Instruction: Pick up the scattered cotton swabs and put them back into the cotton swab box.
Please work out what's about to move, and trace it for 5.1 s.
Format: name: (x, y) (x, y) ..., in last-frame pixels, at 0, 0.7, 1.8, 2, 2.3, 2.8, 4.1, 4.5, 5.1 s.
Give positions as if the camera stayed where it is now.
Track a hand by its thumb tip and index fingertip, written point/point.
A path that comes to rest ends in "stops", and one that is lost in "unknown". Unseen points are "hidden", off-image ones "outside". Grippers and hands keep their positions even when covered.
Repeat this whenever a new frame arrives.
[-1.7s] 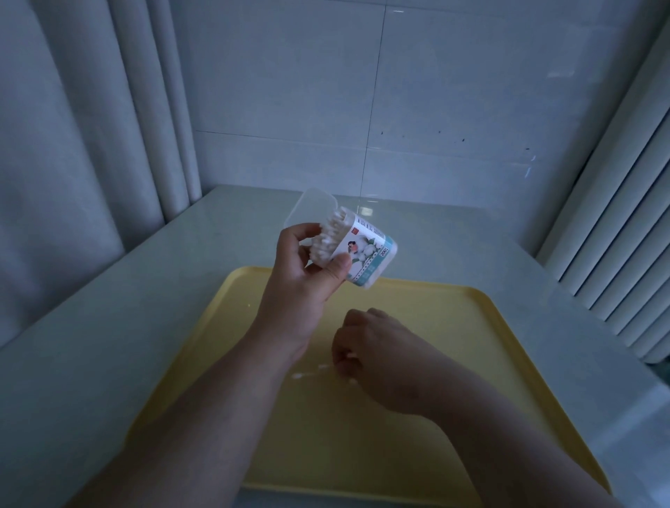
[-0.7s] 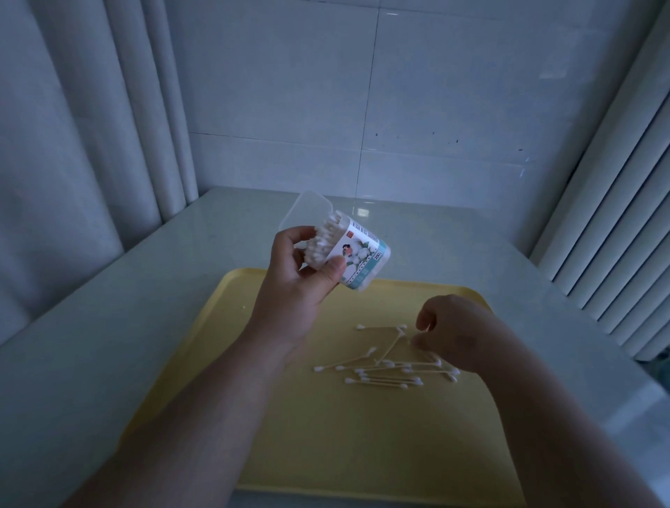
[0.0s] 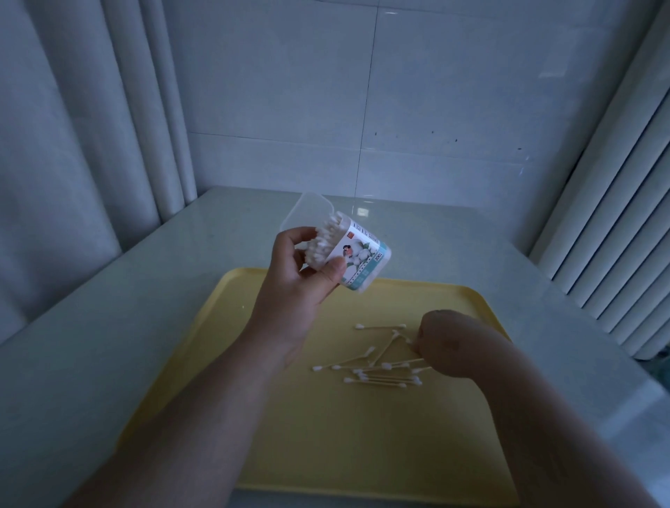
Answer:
clear plastic cotton swab box: (350, 252) (349, 251) (349, 251) (349, 251) (346, 253) (346, 256) (340, 276) stops
large bunch of cotton swabs: (385, 363) (385, 363) (385, 363) (377, 358) (368, 353) (373, 350) (396, 297) (392, 302) (400, 332)
left hand: (348, 263)/(326, 238) (342, 262)/(325, 236) (342, 262)/(325, 236) (342, 261)/(325, 235) (342, 262)/(323, 237) (342, 264)/(324, 240) (344, 283)/(328, 251) stops
right hand: (418, 341)/(442, 352) (385, 324)/(377, 324) (377, 384)/(371, 313) (374, 385)/(370, 324) (373, 358)/(378, 346) (373, 352)/(383, 351) (401, 294)/(394, 314) (394, 300)/(388, 318) (399, 333)/(399, 343)

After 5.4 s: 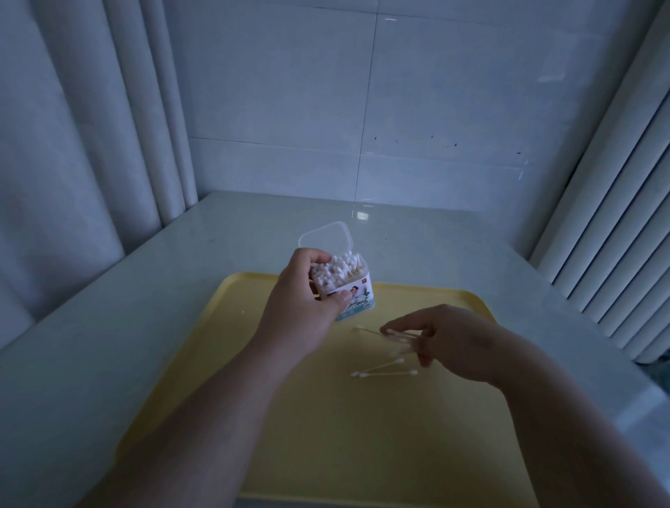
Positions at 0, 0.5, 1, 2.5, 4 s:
clear plastic cotton swab box: (343, 287) (345, 288) (346, 289) (360, 314) (364, 322)
large bunch of cotton swabs: (403, 339) (405, 335) (409, 330) (382, 308) (384, 314)
left hand: (347, 290)/(333, 260) (348, 293)/(335, 262) (348, 293)/(335, 262) (366, 318)/(363, 275) (370, 325)/(372, 273)
right hand: (426, 336)/(378, 329) (402, 338)/(389, 341) (412, 325)/(407, 331) (395, 302)/(396, 300) (397, 310)/(374, 304)

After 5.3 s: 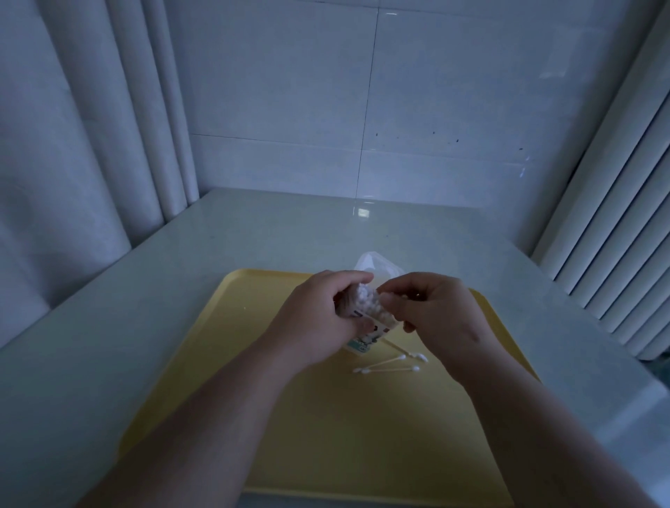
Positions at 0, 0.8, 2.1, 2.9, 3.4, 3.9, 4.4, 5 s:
clear plastic cotton swab box: (366, 317) (368, 325) (361, 314) (354, 301) (347, 301) (357, 310) (364, 315) (362, 316)
small bunch of cotton swabs: (393, 361) (393, 361) (393, 361) (374, 358) (400, 290) (391, 296) (386, 296) (376, 298)
left hand: (373, 322)/(374, 271) (368, 336)/(361, 294) (366, 318)/(352, 283) (359, 304)/(342, 274) (355, 305)/(339, 275) (362, 316)/(355, 277) (365, 321)/(361, 281) (367, 322)/(361, 282)
right hand: (382, 295)/(378, 291) (395, 285)/(387, 283) (409, 287)/(398, 287) (381, 355)/(382, 357) (417, 289)/(413, 297) (412, 284)/(397, 287) (401, 286)/(387, 285) (383, 292)/(374, 292)

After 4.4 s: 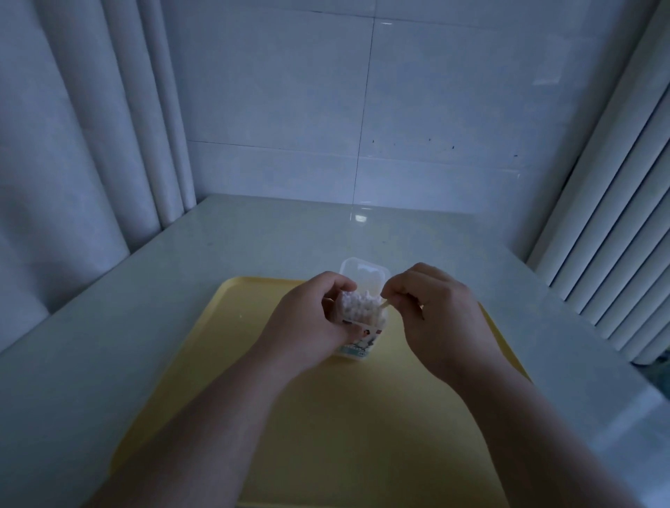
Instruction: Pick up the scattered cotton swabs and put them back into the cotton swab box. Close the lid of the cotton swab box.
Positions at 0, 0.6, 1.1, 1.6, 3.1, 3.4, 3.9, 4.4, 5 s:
left hand: (361, 330)/(357, 290) (363, 331)/(357, 291) (360, 337)/(353, 298) (358, 338)/(353, 291) (343, 300)/(335, 281) (340, 298)/(347, 285) (363, 310)/(354, 287) (344, 318)/(357, 289) (349, 287)/(351, 281)
right hand: (397, 295)/(382, 294) (379, 300)/(370, 301) (379, 303)/(370, 301) (377, 308)/(365, 307) (369, 301)/(376, 291) (367, 321)/(372, 285) (359, 315)/(371, 296) (366, 314)/(373, 303) (368, 314)/(375, 303)

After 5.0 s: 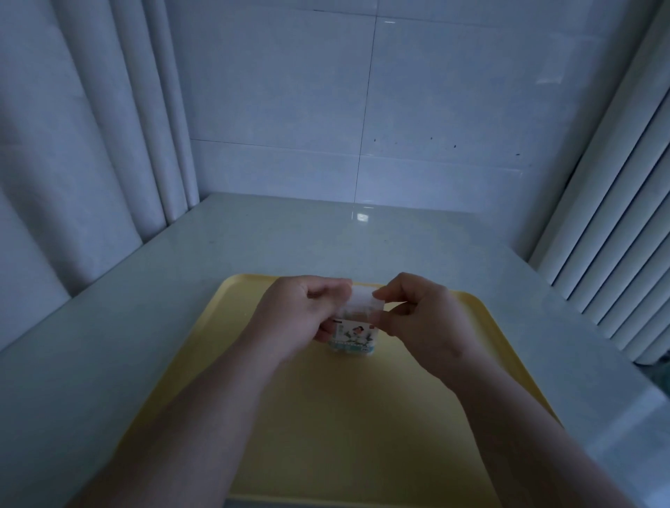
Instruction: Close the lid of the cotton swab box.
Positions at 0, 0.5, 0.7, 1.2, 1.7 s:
left hand: (350, 284)/(352, 278) (340, 286)/(349, 299) stops
right hand: (369, 311)/(376, 300) (371, 294)/(369, 291) stops

